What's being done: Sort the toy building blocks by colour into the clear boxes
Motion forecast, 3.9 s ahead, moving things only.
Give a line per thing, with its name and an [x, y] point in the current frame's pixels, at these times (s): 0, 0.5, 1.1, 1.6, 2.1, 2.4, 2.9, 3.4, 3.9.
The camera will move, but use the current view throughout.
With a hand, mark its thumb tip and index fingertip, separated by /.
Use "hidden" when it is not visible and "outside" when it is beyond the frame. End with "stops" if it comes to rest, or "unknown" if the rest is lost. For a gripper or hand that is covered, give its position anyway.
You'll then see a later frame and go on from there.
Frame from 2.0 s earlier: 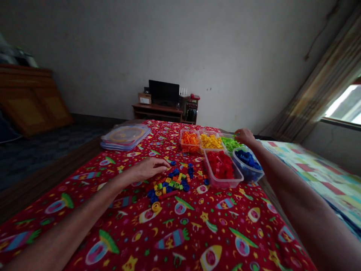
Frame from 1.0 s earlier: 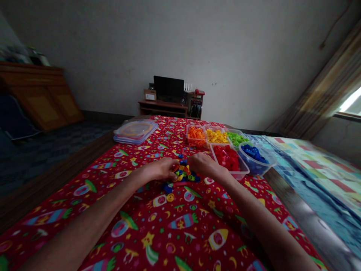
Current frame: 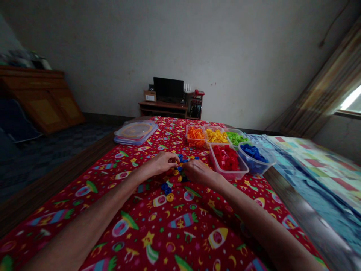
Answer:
handful of green blocks: hidden [182, 157] [221, 137] hidden hidden hidden hidden hidden hidden
left hand: [177, 165]/[178, 165] [185, 157]/[181, 152] [184, 164]/[186, 164] [186, 174]/[190, 173] [178, 166]/[180, 168] [183, 174]/[185, 175] [186, 167]/[187, 168] [186, 159]/[187, 157] [166, 155]/[169, 154]
right hand: [188, 172]/[188, 175] [183, 162]/[179, 158] [222, 137]/[220, 136] [237, 125]/[235, 123] [196, 159]/[196, 164] [194, 177]/[195, 177] [190, 167]/[189, 167] [194, 163]/[196, 168] [235, 132]/[237, 132]

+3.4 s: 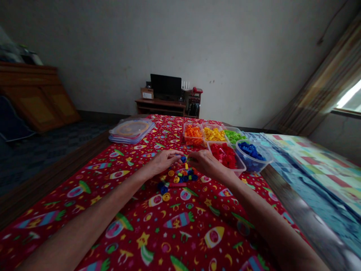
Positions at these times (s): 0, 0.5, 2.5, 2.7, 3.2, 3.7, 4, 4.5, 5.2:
long yellow block: hidden [160, 167] [160, 167] [160, 167] [160, 167] [160, 167] [160, 167] [162, 162] [174, 167]
handful of yellow blocks: hidden hidden hidden [183, 151] [178, 154] [190, 145] hidden hidden hidden
left hand: [183, 157]/[184, 156] [163, 154]/[166, 153] [176, 163]/[174, 162] [171, 172]/[170, 171] [179, 156]/[172, 162] [169, 149]/[166, 158] [151, 168]/[155, 167] [157, 164]/[155, 166] [170, 169]/[169, 170]
right hand: [191, 162]/[193, 167] [233, 130]/[234, 130] [183, 154]/[180, 151] [184, 153]/[181, 151] [179, 159]/[176, 156] [189, 149]/[188, 150] [212, 128]/[212, 126] [195, 149]/[194, 154] [186, 167]/[187, 169]

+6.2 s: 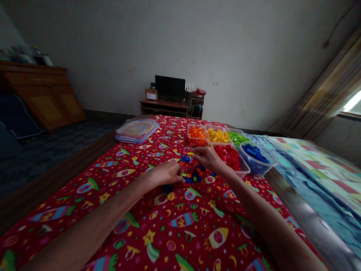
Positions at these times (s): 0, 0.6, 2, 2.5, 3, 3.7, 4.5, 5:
left hand: [182, 180]/[177, 182] [190, 156]/[186, 157] [175, 154]/[177, 154] [186, 161]/[189, 155] [186, 167]/[188, 163] [184, 166]/[187, 166] [181, 168]/[184, 168] [184, 165]/[184, 165]
right hand: [192, 156]/[190, 157] [185, 157]/[182, 156] [201, 151]/[197, 152] [195, 165]/[186, 160] [194, 159]/[192, 154] [196, 168]/[192, 170] [190, 168]/[188, 167] [188, 171]/[189, 176]

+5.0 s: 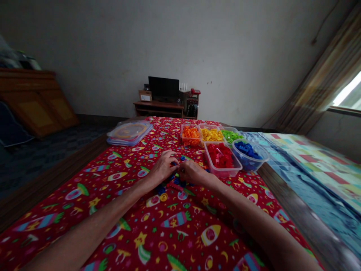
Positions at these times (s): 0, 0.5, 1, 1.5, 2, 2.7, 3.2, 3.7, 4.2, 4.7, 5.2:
round yellow block: [164, 197] [164, 197] [164, 197] [164, 197] [164, 197] [164, 197] [171, 181] [171, 185] stops
left hand: [177, 166]/[177, 166] [183, 159]/[182, 159] [174, 151]/[179, 147] [170, 154]/[174, 148] [173, 159]/[176, 153] [166, 203]/[170, 171] [179, 185]/[175, 158] [168, 176]/[164, 177] [170, 178]/[173, 174] [171, 166]/[168, 161] [176, 173]/[175, 166]

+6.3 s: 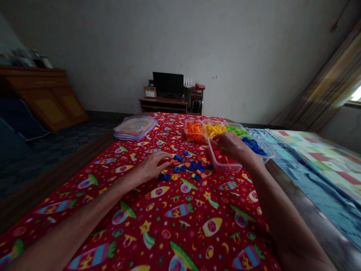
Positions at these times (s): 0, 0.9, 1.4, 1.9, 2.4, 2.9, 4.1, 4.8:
left hand: [170, 164]/[173, 159] [175, 168]/[177, 160] [173, 165]/[175, 165] [170, 160]/[169, 156] [175, 161]/[172, 154] [179, 162]/[172, 154] [167, 156]/[169, 150] [180, 166]/[184, 166]
right hand: [216, 143]/[214, 147] [201, 160]/[196, 160] [195, 160]/[193, 162] [189, 169]/[190, 172] [181, 166]/[175, 154] [181, 168]/[177, 168] [200, 135]/[201, 142] unknown

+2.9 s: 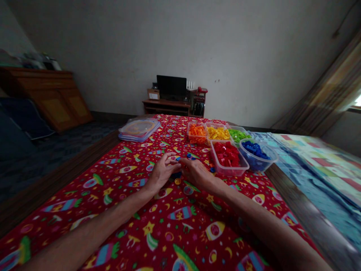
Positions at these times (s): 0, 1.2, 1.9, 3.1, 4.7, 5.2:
left hand: [182, 164]/[176, 155] [170, 157]/[172, 151] [183, 168]/[187, 168] [194, 175]/[198, 178] [172, 151]/[176, 148] [179, 162]/[184, 159]
right hand: [184, 170]/[180, 170] [203, 137]/[204, 144] unknown

